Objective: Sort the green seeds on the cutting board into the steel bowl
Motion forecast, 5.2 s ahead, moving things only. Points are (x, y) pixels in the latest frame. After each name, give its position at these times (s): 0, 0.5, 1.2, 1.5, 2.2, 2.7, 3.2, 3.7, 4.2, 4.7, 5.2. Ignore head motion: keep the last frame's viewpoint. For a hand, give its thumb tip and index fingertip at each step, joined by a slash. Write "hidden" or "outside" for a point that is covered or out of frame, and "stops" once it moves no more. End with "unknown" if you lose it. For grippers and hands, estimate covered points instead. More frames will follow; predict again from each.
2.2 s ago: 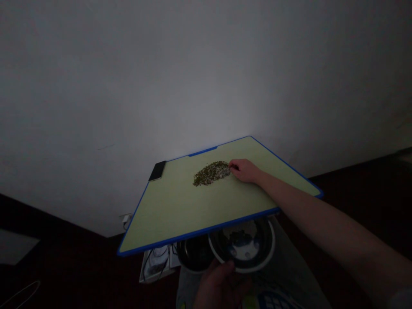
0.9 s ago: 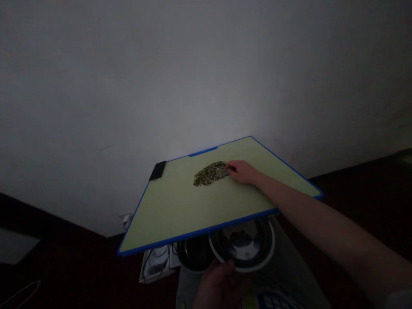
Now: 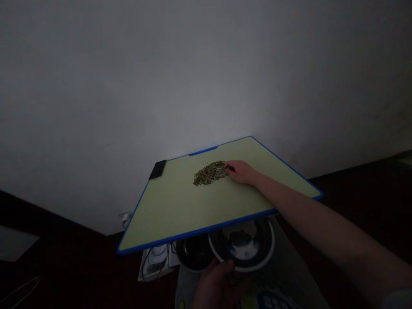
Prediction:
steel bowl: (242, 243) (242, 242) (242, 242) (242, 242) (242, 240) (242, 241) (242, 242) (236, 243) (236, 246) (235, 246) (233, 244)

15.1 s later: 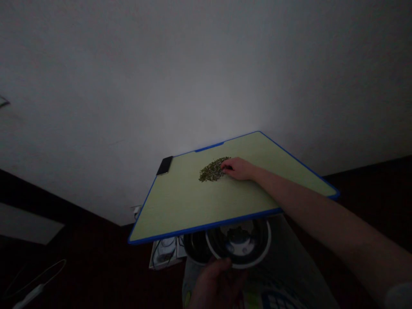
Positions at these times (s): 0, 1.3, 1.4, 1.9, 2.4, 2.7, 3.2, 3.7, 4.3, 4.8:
clear plastic scraper: (220, 173) (220, 173) (220, 173) (217, 174) (217, 175) (224, 178) (242, 173) (235, 182) (228, 184) (228, 183)
left hand: (232, 260)/(229, 240) (231, 257)/(228, 239) (231, 257)/(228, 240) (232, 257)/(229, 241) (231, 259)/(227, 240) (229, 259)/(224, 237) (230, 261)/(226, 242) (232, 261)/(229, 249) (229, 262)/(224, 239) (228, 263)/(224, 237)
right hand: (224, 171)/(221, 171) (224, 172)/(221, 172) (223, 171)/(221, 172) (221, 172)/(219, 173) (221, 174)/(217, 174) (225, 173)/(224, 174) (244, 170)/(246, 170) (236, 178)/(240, 180) (228, 178)/(232, 180) (228, 177)/(233, 178)

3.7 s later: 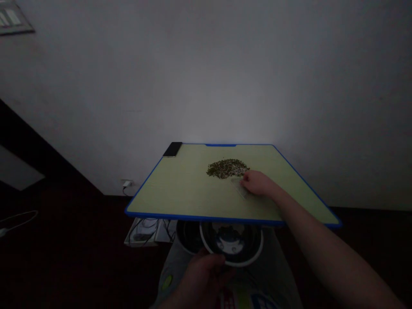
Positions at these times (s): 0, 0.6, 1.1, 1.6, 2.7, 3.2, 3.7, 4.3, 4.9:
clear plastic scraper: (240, 185) (232, 185) (233, 184) (229, 180) (233, 181) (232, 180) (229, 179) (227, 184) (226, 198)
left hand: (226, 258)/(224, 247) (222, 259)/(219, 236) (222, 260)/(219, 234) (221, 261)/(218, 235) stops
right hand: (242, 182)/(245, 185) (234, 180)/(237, 183) (235, 179)/(238, 182) (233, 177)/(235, 179) (234, 178)/(234, 179) (233, 177)/(234, 177) (229, 176)/(227, 175) (225, 179)/(221, 179) (226, 194)/(225, 194)

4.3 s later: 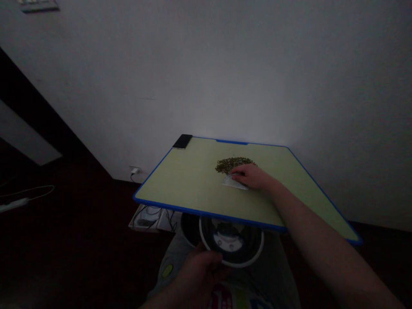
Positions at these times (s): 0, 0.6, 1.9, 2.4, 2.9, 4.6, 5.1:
steel bowl: (231, 239) (231, 239) (231, 238) (233, 239) (249, 239) (255, 239) (255, 239)
steel bowl: (191, 230) (191, 230) (191, 230) (191, 230) (191, 230) (191, 230) (205, 231)
clear plastic scraper: (234, 183) (233, 196) (233, 213) (241, 204) (250, 192) (251, 189) (250, 185)
left hand: (223, 258)/(221, 233) (223, 258)/(219, 233) (225, 258)/(222, 232) (225, 259)/(221, 232) (239, 253)/(238, 229) unknown
right hand: (233, 178)/(229, 176) (233, 192)/(232, 193) (233, 208)/(230, 208) (241, 199)/(238, 198) (250, 186)/(247, 184) (251, 184)/(248, 183) (254, 183)/(251, 181)

